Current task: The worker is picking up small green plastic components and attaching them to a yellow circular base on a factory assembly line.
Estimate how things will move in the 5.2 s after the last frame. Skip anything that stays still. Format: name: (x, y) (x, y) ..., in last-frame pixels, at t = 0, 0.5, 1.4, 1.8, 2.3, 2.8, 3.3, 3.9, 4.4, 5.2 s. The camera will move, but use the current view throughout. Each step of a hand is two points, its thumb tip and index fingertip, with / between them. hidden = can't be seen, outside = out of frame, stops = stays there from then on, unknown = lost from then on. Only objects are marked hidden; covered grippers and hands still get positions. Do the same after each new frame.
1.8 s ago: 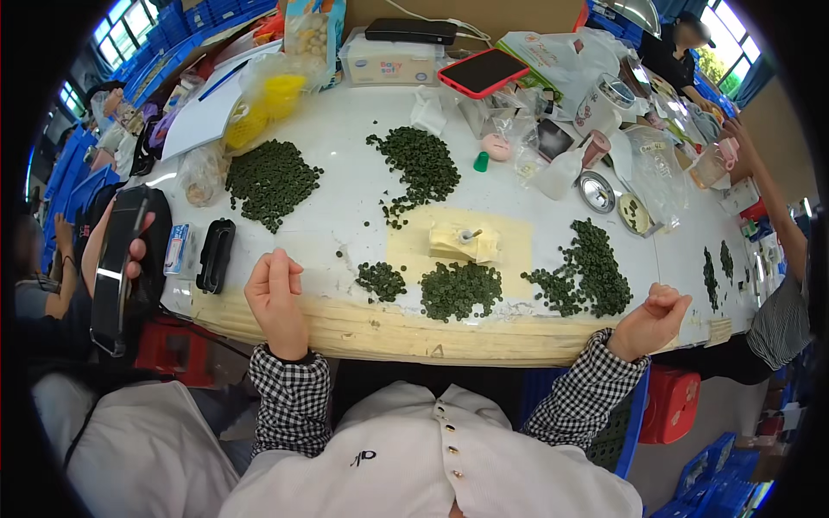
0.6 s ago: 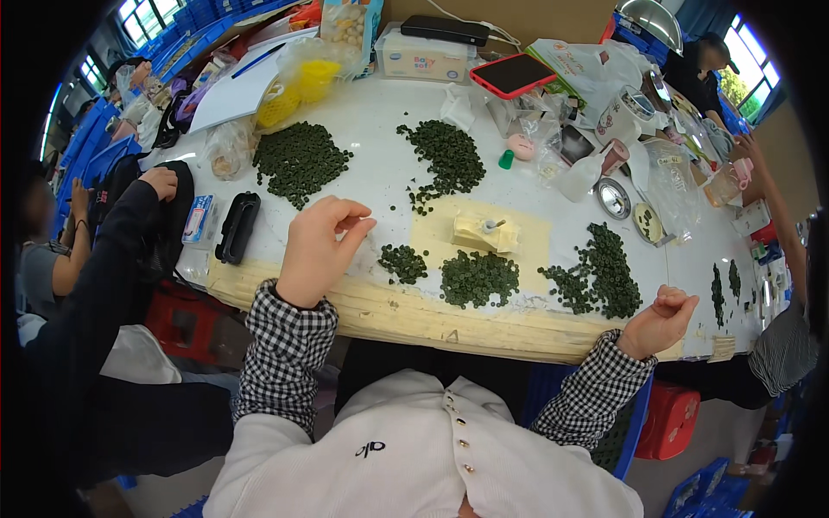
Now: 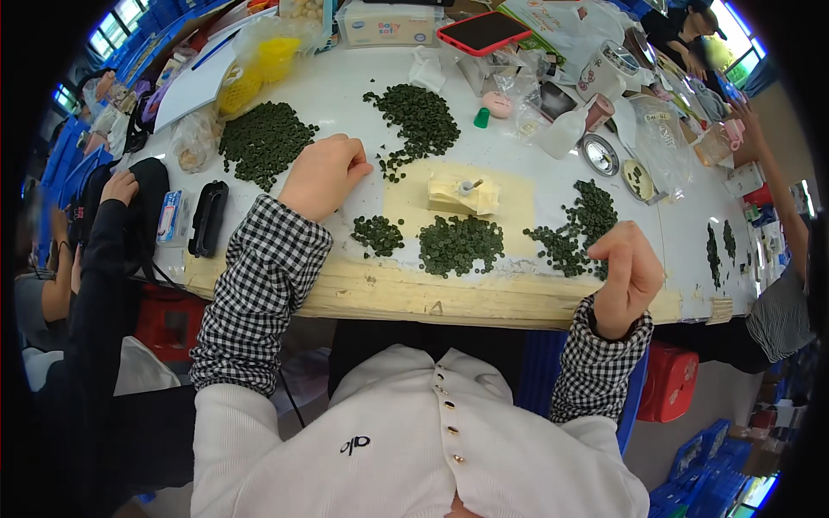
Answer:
small green plastic cap: (374, 170) (389, 159) (388, 134) (385, 129) (448, 175) (456, 192) (456, 189) (454, 191) (467, 199) (464, 198)
small green plastic disc: hidden hidden hidden hidden (478, 243) (472, 194) (470, 192) (467, 190) (469, 196) (468, 197)
left hand: (364, 168)/(354, 163) (378, 157)/(378, 158) (371, 135)/(378, 125) (369, 137)/(378, 127) (436, 176)/(451, 167) (444, 194)/(456, 181) (443, 195)/(456, 177) (443, 204)/(455, 180) (451, 212)/(459, 190) (450, 210)/(464, 189)
right hand: (613, 241)/(598, 253) (510, 263)/(518, 261) (508, 273)/(516, 265) (492, 275)/(498, 264) (503, 260)/(491, 245) (489, 203)/(481, 184) (478, 203)/(478, 187) (478, 199)/(477, 186) (476, 202)/(479, 188) (477, 209)/(480, 190)

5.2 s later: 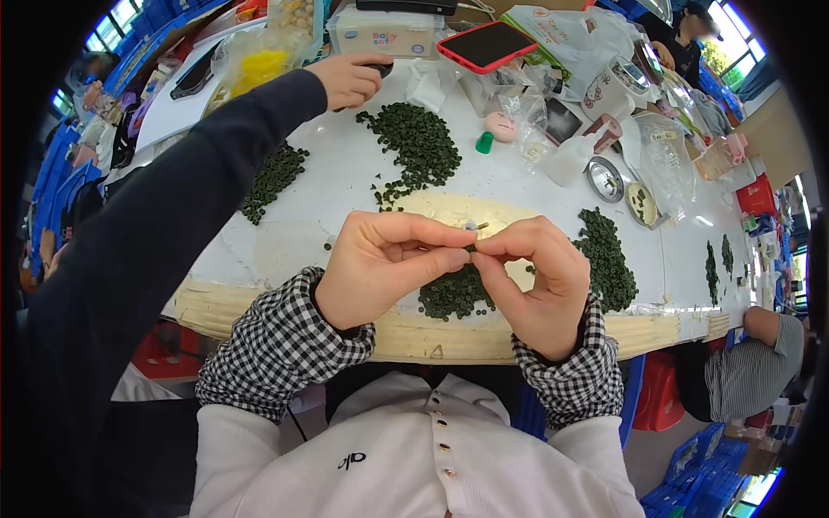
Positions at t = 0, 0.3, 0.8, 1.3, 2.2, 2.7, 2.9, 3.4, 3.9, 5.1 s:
left hand: (454, 261)/(469, 237) (451, 253)/(466, 234) (450, 253)/(462, 217) (453, 251)/(462, 253) (453, 266)/(458, 252) (452, 268)/(458, 252) (440, 247)/(447, 234) (330, 233)/(327, 228) (370, 233)/(364, 224) (305, 166)/(320, 144)
right hand: (482, 258)/(487, 242) (479, 256)/(484, 244) (474, 257)/(482, 244) (476, 261)/(483, 246) (482, 264)/(481, 248) (481, 265)/(480, 248) (489, 252)/(489, 234) (507, 252)/(510, 238) (510, 286)/(512, 277) (496, 318)/(496, 310)

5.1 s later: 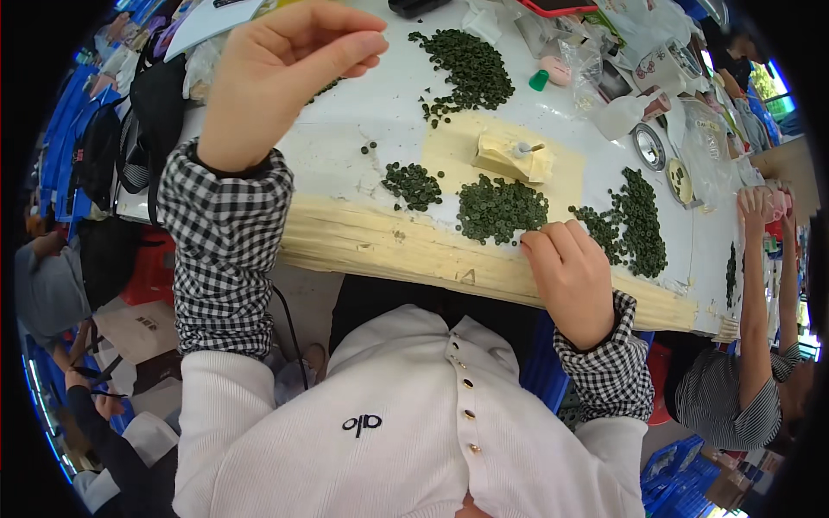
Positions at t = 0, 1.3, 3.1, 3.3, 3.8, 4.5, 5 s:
small green plastic cap: hidden (475, 124) (456, 141) (455, 140) (493, 132) (507, 152) (509, 145)
small green plastic disc: hidden hidden hidden hidden (532, 180) (527, 160) (526, 147)
left hand: (359, 44)/(378, 28) (466, 131)/(470, 122) (446, 148)/(446, 142) (445, 148)/(446, 142) (477, 132)/(493, 119) (494, 162)/(507, 139) (492, 155)/(507, 131)
right hand: (533, 255)/(534, 245) (516, 250)/(524, 245) (511, 243)/(517, 241) (509, 246)/(514, 241) (551, 205)/(546, 185) (532, 171)/(535, 152) (536, 161)/(536, 142)

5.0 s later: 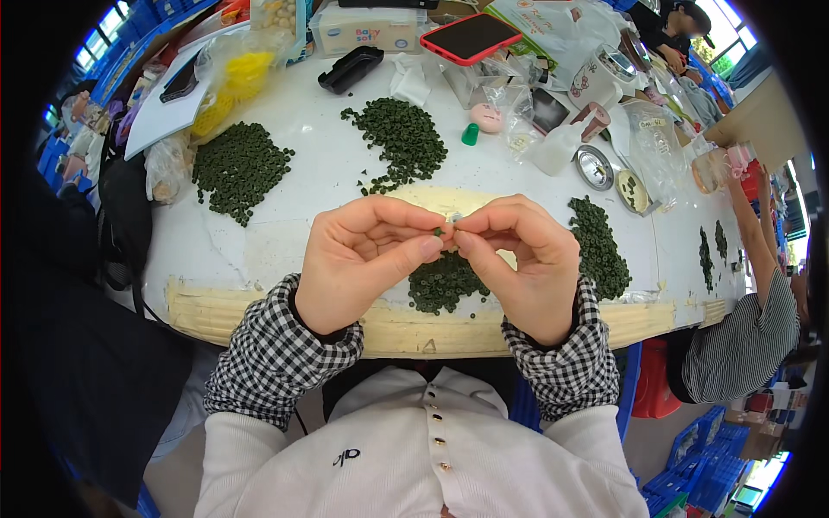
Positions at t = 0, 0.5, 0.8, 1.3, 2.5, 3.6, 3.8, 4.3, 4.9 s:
small green plastic cap: (438, 232) (439, 233) (438, 229) (435, 226) (443, 237) (442, 248) (445, 249) (446, 253) (363, 229)
small green plastic disc: (455, 229) (459, 229) (459, 226) (451, 232) (447, 239) (444, 249) (448, 250) (447, 253) (363, 229)
left hand: (425, 244)/(434, 219) (424, 243)/(433, 220) (426, 241)/(434, 217) (420, 235)/(428, 213) (432, 253)/(438, 229) (432, 256)/(443, 250) (430, 256)/(440, 247) (429, 260)/(436, 246) (359, 236)/(355, 230)
right hand: (467, 240)/(463, 223) (466, 238)/(462, 225) (469, 233)/(475, 221) (464, 236)/(469, 225) (461, 250)/(459, 235) (459, 259)/(457, 242) (462, 256)/(455, 240) (459, 261)/(455, 246) (476, 242)/(475, 229)

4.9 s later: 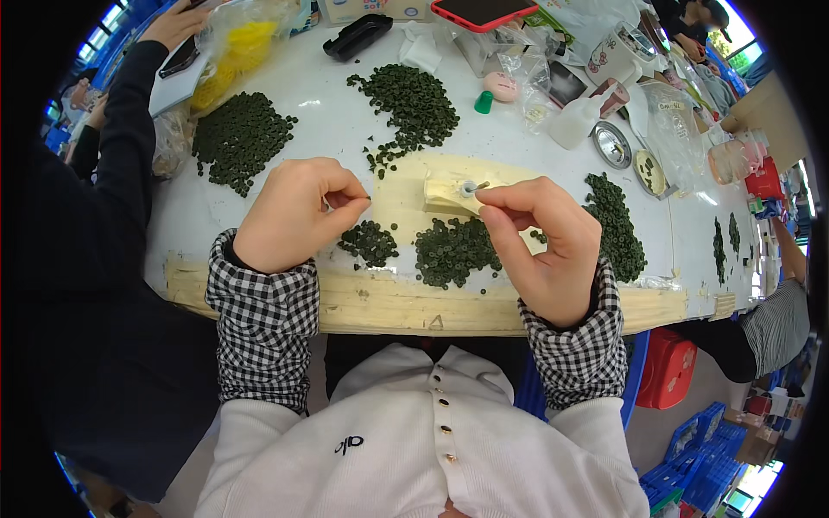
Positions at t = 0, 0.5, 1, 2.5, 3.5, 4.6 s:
small green plastic cap: hidden hidden hidden (449, 214) (459, 228) (454, 227)
small green plastic disc: (483, 291) (481, 283) (480, 290) (469, 259) (468, 230) (455, 230)
left hand: (363, 205)/(360, 199) (365, 197)/(352, 198) (368, 176)/(365, 169) (431, 216)/(448, 205) (441, 224)/(459, 220) (439, 209)/(448, 231)
right hand: (489, 212)/(488, 198) (491, 286)/(497, 280) (501, 306)/(498, 288) (478, 266)/(481, 256) (476, 233)/(473, 223) (465, 233)/(472, 222)

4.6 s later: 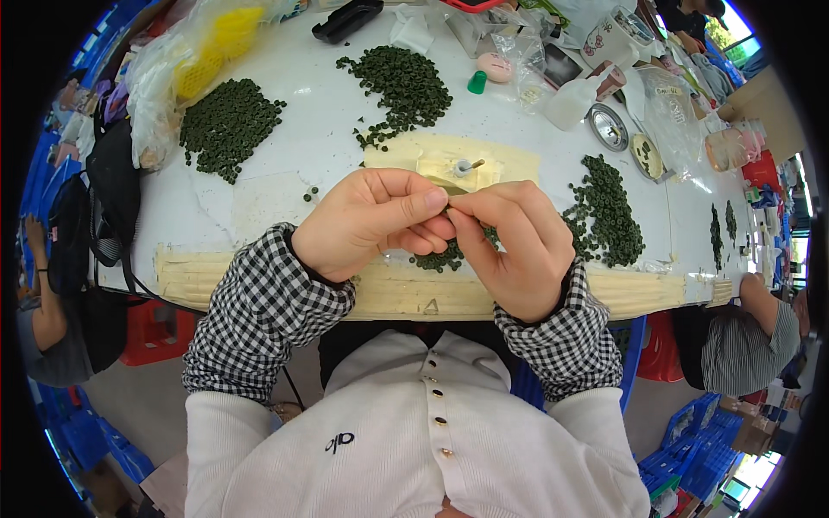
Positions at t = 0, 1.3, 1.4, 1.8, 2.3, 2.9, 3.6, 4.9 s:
left hand: (431, 188)/(441, 211) (434, 190)/(445, 202) (434, 191)/(445, 203) (432, 197)/(443, 204) (434, 207)/(449, 197) (430, 211)/(439, 203) (360, 160)/(361, 150) (426, 209)/(436, 197)
right hand: (458, 212)/(466, 199) (461, 209)/(462, 190) (462, 209)/(462, 191) (464, 211)/(467, 194) (465, 210)/(466, 192) (463, 212)/(465, 197) (466, 250)/(467, 236) (468, 232)/(469, 222)

